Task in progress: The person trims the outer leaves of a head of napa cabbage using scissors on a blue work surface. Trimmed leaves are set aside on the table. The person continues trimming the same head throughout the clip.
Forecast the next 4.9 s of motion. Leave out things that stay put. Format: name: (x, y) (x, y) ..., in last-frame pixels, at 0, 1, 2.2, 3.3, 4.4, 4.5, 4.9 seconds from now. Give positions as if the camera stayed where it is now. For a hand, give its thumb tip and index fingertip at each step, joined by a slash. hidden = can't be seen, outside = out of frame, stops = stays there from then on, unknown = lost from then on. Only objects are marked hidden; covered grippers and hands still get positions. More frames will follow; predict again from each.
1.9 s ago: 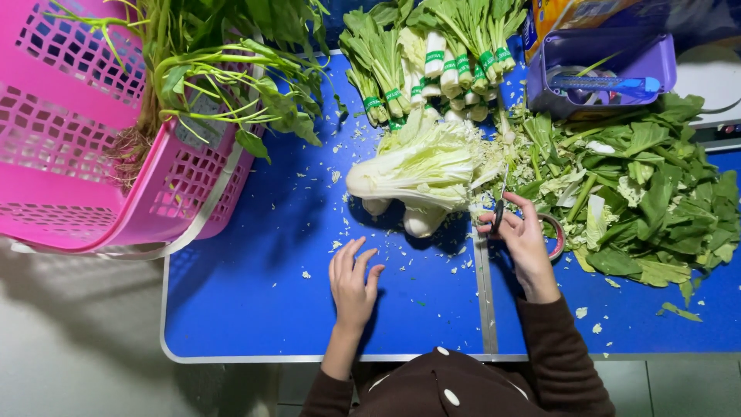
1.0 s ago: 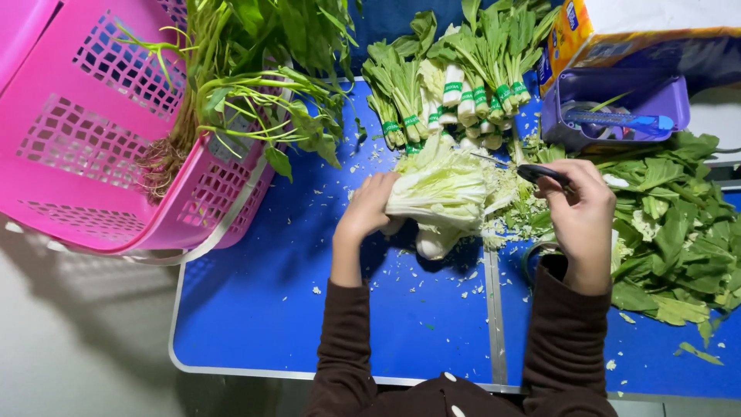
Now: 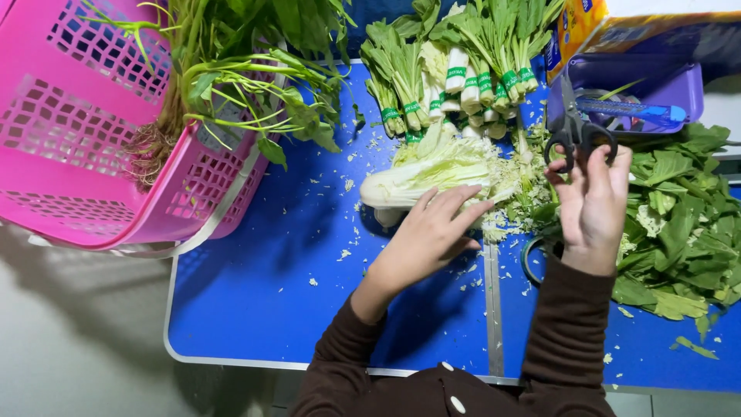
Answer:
black-handled scissors: (574, 123) (530, 178) (526, 170) (507, 179) (513, 168) stops
large napa cabbage head: (434, 177) (435, 183) (433, 186) (434, 186) (435, 191) stops
left hand: (472, 241)/(483, 199) (384, 212)/(392, 182) (396, 215)/(393, 182) (395, 217)/(392, 183) (396, 236)/(398, 176) (397, 239)/(403, 169) (394, 236)/(404, 180)
right hand: (596, 146)/(594, 139) (539, 198)/(533, 165) (517, 187)/(535, 148) (511, 195)/(507, 161) (504, 190)/(520, 154) stops

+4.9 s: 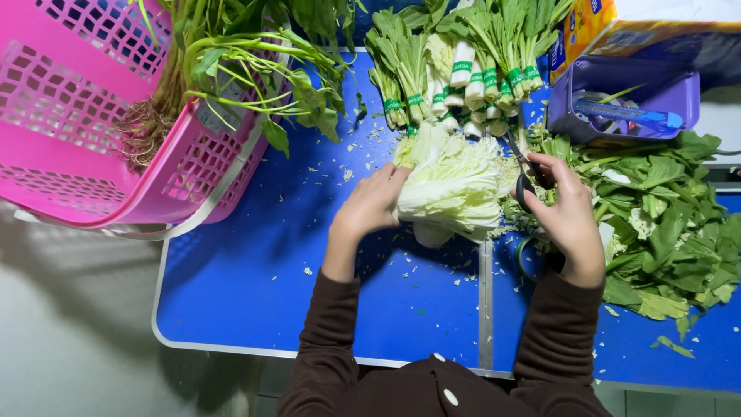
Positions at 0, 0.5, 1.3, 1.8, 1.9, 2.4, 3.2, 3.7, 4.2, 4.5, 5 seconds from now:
black-handled scissors: (522, 170) (590, 161) (538, 167) (539, 178) (543, 175) (521, 191) (496, 231) (495, 228) (521, 228) (523, 224) (499, 228)
large napa cabbage head: (442, 190) (461, 173) (451, 172) (449, 171) (447, 171) (447, 172) (448, 173) (448, 171) (453, 170) (455, 168) (447, 168)
left hand: (395, 231)/(409, 174) (408, 156)/(433, 154) (440, 206)/(433, 155) (434, 201)/(436, 162) (434, 199)/(436, 162) unknown
right hand: (511, 193)/(530, 154) (572, 175)/(597, 145) (527, 180)/(554, 145) (535, 200)/(548, 164) (535, 197)/(552, 158) (527, 211)/(531, 175) (481, 244)/(502, 220) (480, 242)/(498, 221) (518, 233)/(516, 215) (515, 232)/(516, 214) (489, 245)/(494, 222)

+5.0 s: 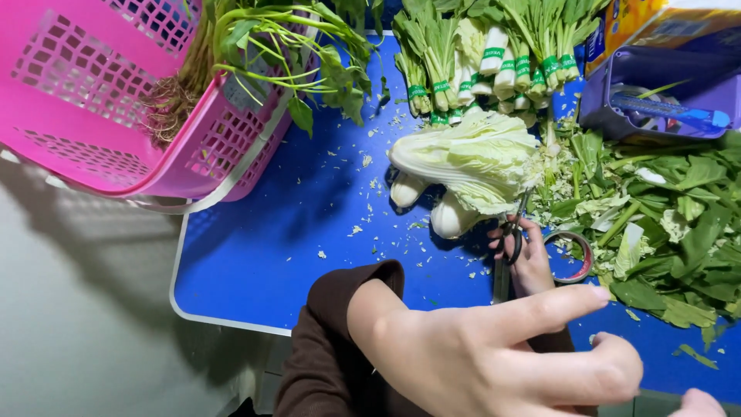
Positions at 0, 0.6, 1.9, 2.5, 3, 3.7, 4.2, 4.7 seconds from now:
black-handled scissors: (515, 225) (511, 230) (537, 162) (537, 173) (540, 181) (546, 184) (542, 173) (541, 168)
left hand: (580, 369)/(601, 375) (603, 332)/(624, 349) (428, 182)/(432, 143) (425, 182)/(431, 144) (424, 189)/(430, 153) (409, 187)/(422, 160) (418, 193)/(422, 161) (408, 187)/(429, 148)
right hand: (503, 242)/(510, 219) (498, 243)/(503, 225) (520, 180)/(539, 157) (524, 175)/(541, 158) (538, 188)/(537, 164) (530, 194)/(537, 164) (523, 184)/(531, 163) (529, 194)/(538, 153)

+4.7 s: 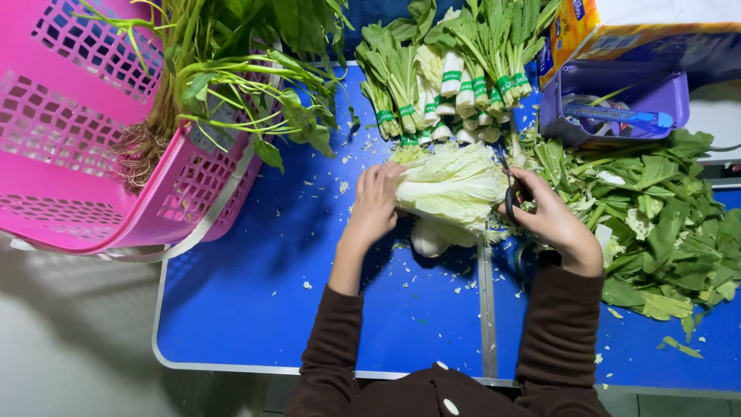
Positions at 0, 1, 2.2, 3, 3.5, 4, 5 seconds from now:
right hand: (503, 211)/(507, 171) (498, 204)/(508, 169) (498, 201)/(523, 158) (510, 196)/(522, 167) (502, 200)/(504, 168) (505, 194)/(502, 165) (497, 214)/(503, 183)

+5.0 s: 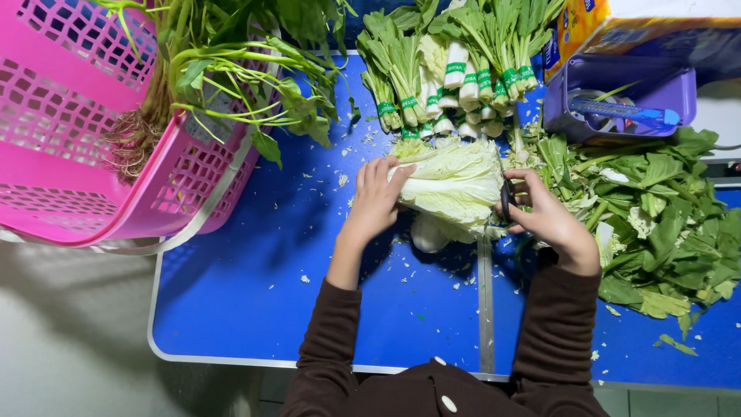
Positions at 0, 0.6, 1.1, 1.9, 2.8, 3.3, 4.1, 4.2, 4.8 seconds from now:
black-handled scissors: (505, 185) (501, 188) (500, 191) (504, 196) (508, 210) (511, 205) (515, 218) (507, 218) (506, 227)
left hand: (392, 209)/(411, 168) (396, 208)/(411, 169) (396, 208)/(411, 169) (391, 208)/(410, 169) (379, 200)/(409, 170) (379, 201)/(410, 169) (380, 202)/(409, 169) (386, 205)/(409, 169) (393, 206)/(412, 165)
right hand: (498, 207)/(504, 176) (492, 207)/(498, 180) (496, 203)/(501, 181) (502, 221)/(509, 179) (514, 232)/(507, 206) (519, 223)/(510, 199) (504, 250)/(517, 206) (499, 245)/(511, 207) (497, 241)/(509, 219)

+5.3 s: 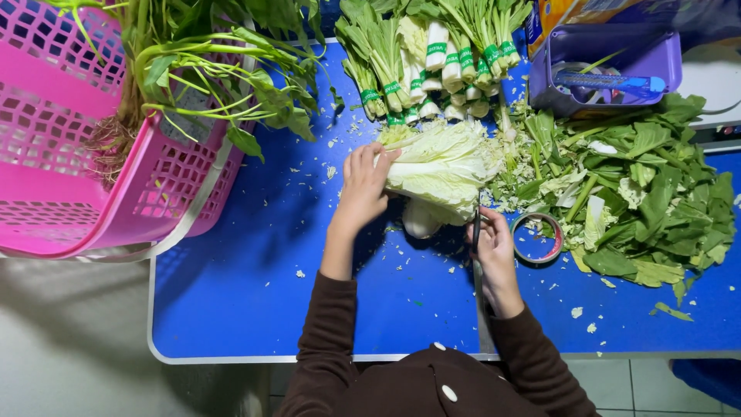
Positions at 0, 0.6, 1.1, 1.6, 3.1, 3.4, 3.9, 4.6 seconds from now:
black-handled scissors: (477, 220) (484, 217) (483, 213) (484, 211) (522, 220) (547, 188) (613, 71) (572, 133)
left hand: (379, 196)/(397, 153) (380, 197)/(397, 153) (381, 196)/(397, 154) (380, 196)/(397, 154) (404, 271)/(391, 238) (436, 287)/(427, 280) (538, 331)/(544, 327) (458, 307)/(457, 301)
right hand: (471, 225)/(481, 211) (472, 226)/(488, 208) (474, 222)/(489, 204) (472, 224)/(489, 203) (521, 226)/(515, 206) (550, 187)/(537, 172) (620, 74)/(594, 67) (547, 153)/(550, 131)

